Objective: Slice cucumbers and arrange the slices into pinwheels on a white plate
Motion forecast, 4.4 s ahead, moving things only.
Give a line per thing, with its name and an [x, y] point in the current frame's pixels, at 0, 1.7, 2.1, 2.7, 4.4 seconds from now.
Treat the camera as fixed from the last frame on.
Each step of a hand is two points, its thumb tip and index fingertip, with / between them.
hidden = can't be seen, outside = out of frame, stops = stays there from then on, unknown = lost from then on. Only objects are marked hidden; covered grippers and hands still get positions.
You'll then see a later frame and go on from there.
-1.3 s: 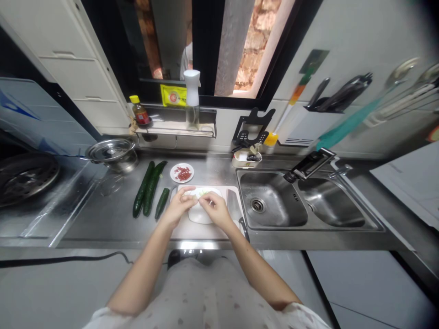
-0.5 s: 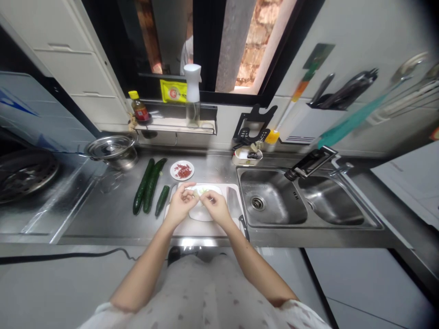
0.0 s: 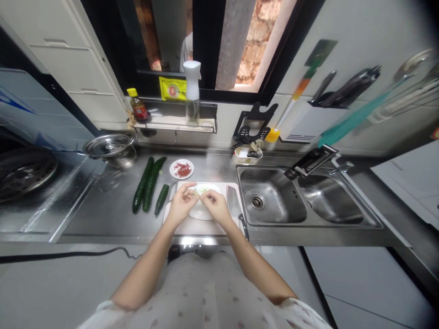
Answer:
thin cucumber slice: [200, 192] [216, 196] stops
left hand: [201, 196]/[196, 184] [212, 200]/[212, 199] [211, 198]/[212, 199] [212, 198]/[213, 196] [211, 202]/[216, 200]

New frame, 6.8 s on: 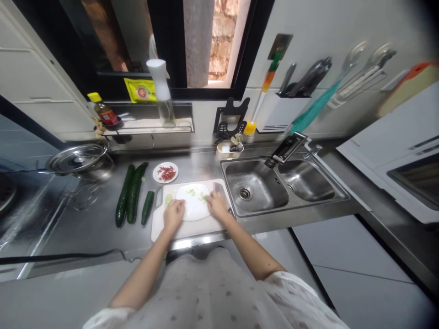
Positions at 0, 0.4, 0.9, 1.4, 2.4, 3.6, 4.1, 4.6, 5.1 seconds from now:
thin cucumber slice: [168, 206] [168, 206] [168, 206] [168, 206] [170, 205] [187, 214] [188, 211] [190, 210] [192, 211]
left hand: [182, 204]/[185, 201] [165, 209]/[166, 206] [159, 211]/[159, 208] [165, 208]/[163, 205] [174, 206]/[175, 205] [189, 212]/[187, 205] [188, 212]/[187, 203] [189, 211]/[191, 203] [188, 210]/[191, 206]
right hand: [209, 202]/[204, 198] [208, 202]/[204, 199] [208, 200]/[203, 196] [202, 213]/[197, 207] [195, 211]/[191, 206] [192, 214]/[190, 216] [191, 213]/[192, 217] [193, 211]/[192, 215] [196, 212]/[194, 216]

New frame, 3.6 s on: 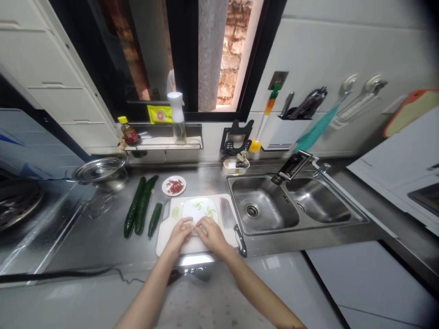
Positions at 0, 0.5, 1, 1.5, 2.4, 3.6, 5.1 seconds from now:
left hand: [195, 225]/[193, 219] [195, 225]/[194, 216] [195, 224]/[198, 216] [193, 224]/[196, 220] [193, 221]/[196, 218] [195, 222]/[197, 221] [168, 219]/[169, 217]
right hand: [198, 228]/[196, 229] [197, 227]/[197, 230] [199, 225]/[198, 229] [202, 226]/[200, 230] [203, 224]/[202, 225] [201, 229]/[201, 230] [221, 222]/[216, 220]

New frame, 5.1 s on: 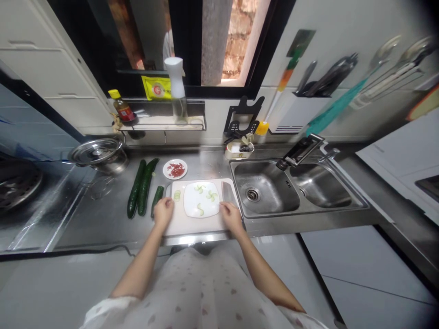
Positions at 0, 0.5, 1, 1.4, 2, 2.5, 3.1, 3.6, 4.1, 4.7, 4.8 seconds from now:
thin cucumber slice: [177, 197] [177, 197] [177, 197] [180, 195] [195, 194] [197, 193] [195, 195] [198, 195] [199, 200] [199, 206] [199, 206]
left hand: [170, 202]/[171, 200] [175, 199]/[175, 198] [176, 200]/[174, 199] [180, 193]/[178, 195] [195, 196]/[193, 194] [195, 193]/[198, 194] [196, 198]/[192, 188] [199, 200]/[197, 190] [198, 200]/[198, 200] [196, 206]/[198, 206] [196, 207]/[197, 207]
right hand: [223, 206]/[218, 204] [218, 208]/[214, 207] [215, 207]/[211, 207] [217, 206]/[212, 205] [198, 192]/[196, 194] [199, 193]/[200, 196] [198, 196]/[198, 199] [199, 196]/[200, 200] [201, 196]/[200, 196] [202, 203]/[202, 204] [202, 205]/[202, 205]

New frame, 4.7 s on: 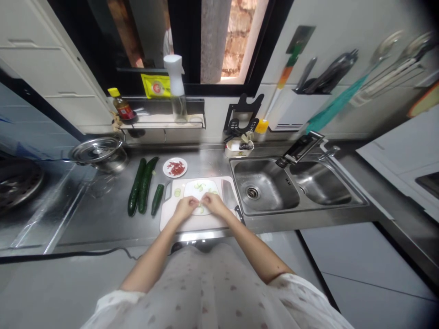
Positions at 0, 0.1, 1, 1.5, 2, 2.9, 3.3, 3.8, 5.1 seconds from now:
left hand: [197, 204]/[198, 203] [196, 205]/[197, 204] [195, 205]/[196, 207] [198, 211]/[202, 207] [198, 213]/[202, 210] [200, 213]/[200, 210] [200, 212]/[201, 208] [200, 212]/[202, 208] [176, 195]/[174, 190]
right hand: [202, 201]/[202, 201] [202, 202]/[203, 202] [201, 204]/[202, 205] [202, 204]/[203, 204] [205, 201]/[205, 202] [206, 205]/[206, 205] [206, 205]/[206, 205] [206, 206]/[205, 206] [211, 206]/[208, 205]

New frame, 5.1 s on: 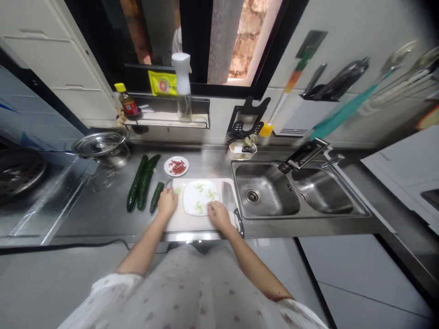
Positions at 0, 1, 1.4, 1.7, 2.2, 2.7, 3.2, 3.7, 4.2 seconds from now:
thin cucumber slice: [177, 191] [178, 189] [177, 190] [180, 190] [192, 191] [196, 190] [196, 185] [194, 187] [193, 188]
left hand: [175, 193]/[173, 189] [176, 189]/[175, 191] [175, 190]/[175, 189] [181, 189]/[177, 188] [192, 192]/[189, 188] [196, 190]/[193, 187] [190, 184]/[196, 191] [193, 184]/[196, 190] [192, 187]/[188, 179]
right hand: [210, 207]/[207, 206] [209, 202]/[206, 202] [207, 201]/[204, 203] [202, 198]/[199, 198] [198, 191]/[193, 188] [199, 191]/[194, 190] [200, 182]/[195, 181] [199, 183]/[194, 182] [198, 188]/[195, 184]

